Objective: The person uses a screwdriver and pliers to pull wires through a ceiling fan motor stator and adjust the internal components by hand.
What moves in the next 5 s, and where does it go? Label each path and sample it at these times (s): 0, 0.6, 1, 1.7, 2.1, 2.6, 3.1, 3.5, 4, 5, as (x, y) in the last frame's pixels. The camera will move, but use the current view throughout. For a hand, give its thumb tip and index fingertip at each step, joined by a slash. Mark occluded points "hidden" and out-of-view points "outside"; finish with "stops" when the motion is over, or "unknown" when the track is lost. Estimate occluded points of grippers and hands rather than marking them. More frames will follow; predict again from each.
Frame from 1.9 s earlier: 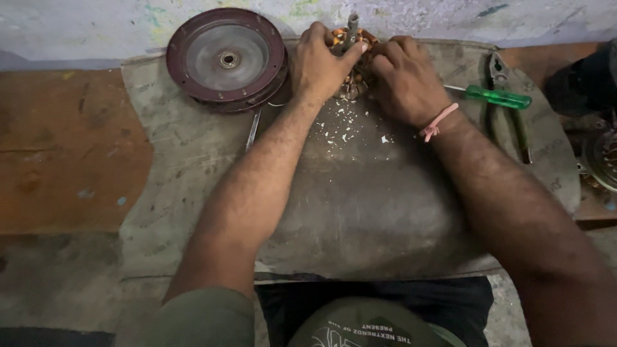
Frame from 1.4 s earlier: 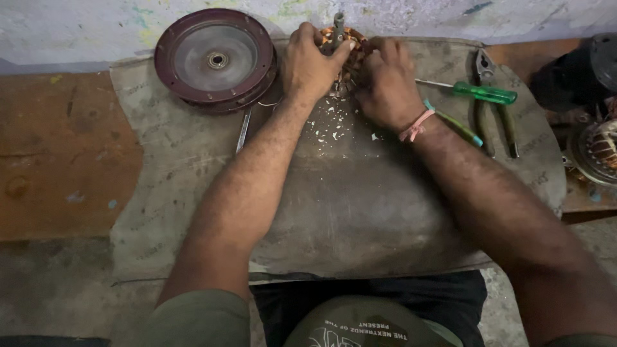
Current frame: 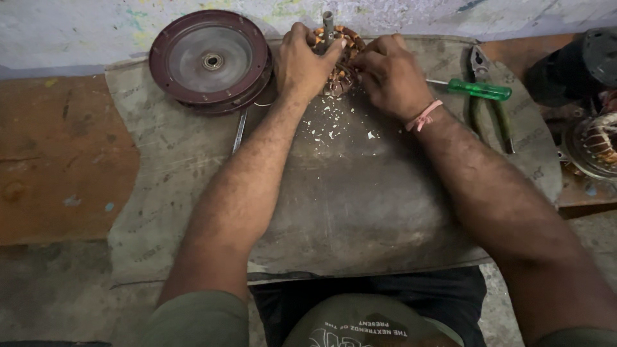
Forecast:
left hand: (342, 43)/(311, 38) (338, 45)/(311, 36) (338, 45)/(310, 38) (341, 43)/(311, 37) (342, 42)/(311, 36) (340, 42)/(309, 34) (340, 42)/(306, 33) (340, 44)/(308, 37) (340, 43)/(307, 34) (340, 45)/(301, 28)
right hand: (362, 76)/(354, 63) (365, 62)/(366, 60) (383, 58)/(391, 51) (362, 63)/(369, 61) (350, 87)/(364, 60) (349, 78)/(347, 66) (345, 76)/(356, 67) (349, 68)/(360, 61) (359, 69)/(360, 59) (412, 129)/(430, 105)

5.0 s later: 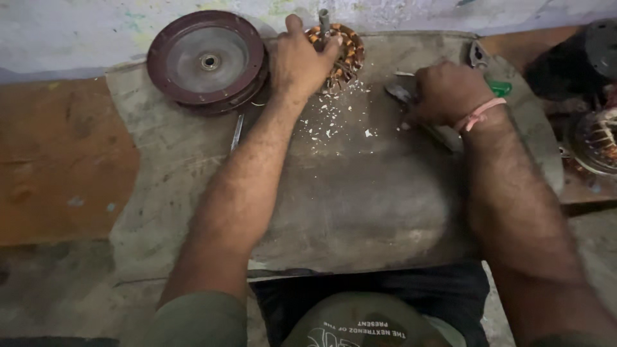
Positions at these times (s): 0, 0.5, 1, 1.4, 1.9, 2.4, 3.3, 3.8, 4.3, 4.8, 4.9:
cutting pliers with olive and teal handles: (424, 114) (413, 114) (407, 116) (453, 68) (409, 102) (401, 100) (403, 94) stops
left hand: (337, 42)/(297, 25) (346, 40)/(301, 14) (345, 42)/(304, 15) (346, 48)/(303, 10) (345, 46)/(305, 12) (343, 46)/(304, 14) (341, 44)/(305, 16) (343, 45)/(308, 19) (341, 46)/(309, 17) (345, 55)/(315, 15) (346, 53)/(314, 14)
right hand: (411, 125)/(429, 101) (416, 85)/(422, 79) (388, 133)/(408, 99) (466, 71)/(457, 70) (401, 121)/(412, 113) (396, 106)/(403, 106) (391, 107)/(407, 109) (390, 118)/(407, 99) (393, 106)/(407, 100) (390, 92)/(401, 107) (393, 95)/(405, 109)

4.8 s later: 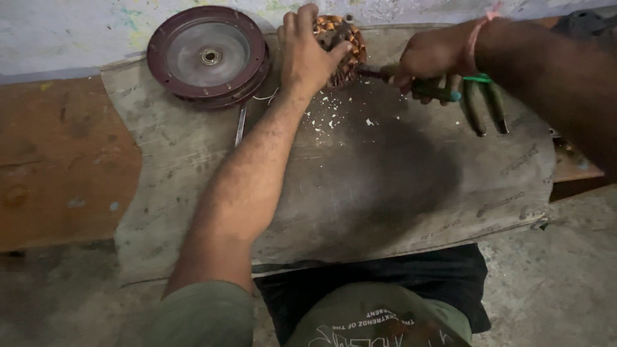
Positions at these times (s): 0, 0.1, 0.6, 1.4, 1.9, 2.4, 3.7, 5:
cutting pliers with olive and teal handles: (405, 82) (405, 83) (401, 85) (418, 103) hidden hidden hidden (419, 105)
right hand: (392, 81)/(402, 95) (395, 83)/(406, 97) (390, 105)/(410, 102) (413, 112)/(424, 88) (365, 66)/(356, 55) (363, 75)/(357, 65) (370, 53)/(370, 45) (411, 124)/(431, 90)

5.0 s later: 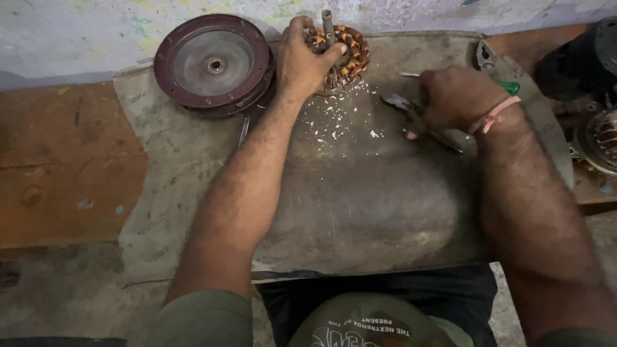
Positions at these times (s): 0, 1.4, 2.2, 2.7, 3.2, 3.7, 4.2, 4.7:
cutting pliers with olive and teal handles: (419, 116) (400, 94) stops
left hand: (342, 47)/(310, 23) (340, 47)/(307, 11) stops
right hand: (410, 135)/(433, 100) (393, 107)/(407, 103) (388, 108)/(408, 105) (391, 94)/(397, 97) (390, 105)/(403, 112) (397, 116)/(416, 121) (392, 114)/(409, 94) (391, 97)/(399, 101)

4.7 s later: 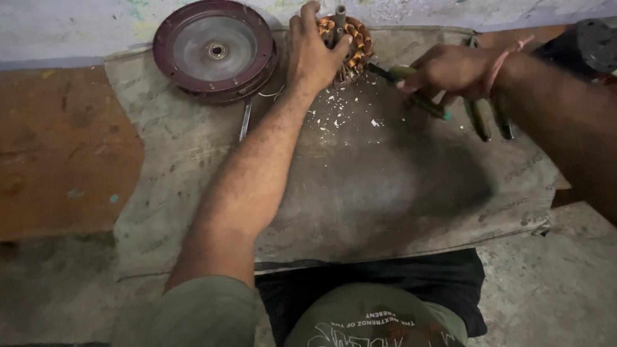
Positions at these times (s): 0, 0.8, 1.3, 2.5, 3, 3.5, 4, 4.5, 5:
cutting pliers with olive and teal handles: (407, 83) (401, 82) (402, 84) (399, 75) (403, 116) stops
right hand: (398, 86)/(404, 91) (399, 109)/(430, 112) (401, 103)/(414, 81) (398, 88)/(407, 64) (402, 115)/(410, 81) (369, 66)/(360, 55) (369, 55)/(368, 50) (396, 43)/(398, 37) (377, 77)/(369, 48)

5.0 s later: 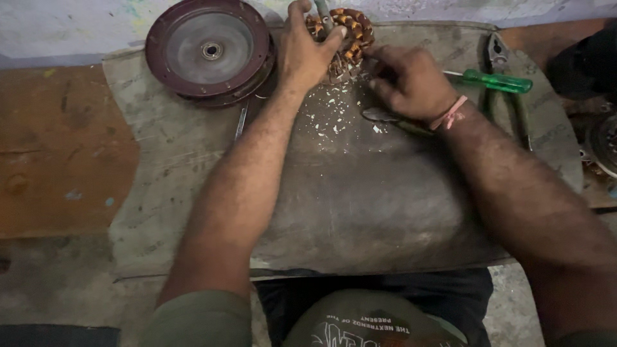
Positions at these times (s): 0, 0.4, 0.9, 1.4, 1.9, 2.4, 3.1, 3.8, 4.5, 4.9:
green-handled screwdriver: (481, 79) (481, 79) (481, 79) (458, 50) (445, 62) (406, 69) (395, 68) (447, 68) (474, 81) (474, 81)
right hand: (376, 82)/(367, 51) (390, 87)/(368, 55) (394, 57)/(390, 37) (437, 52)/(430, 45) (404, 64)/(402, 61) (386, 64)/(385, 58) (367, 68)/(375, 60) (398, 64)/(402, 56) (374, 67)/(356, 52) (372, 65)/(360, 58)

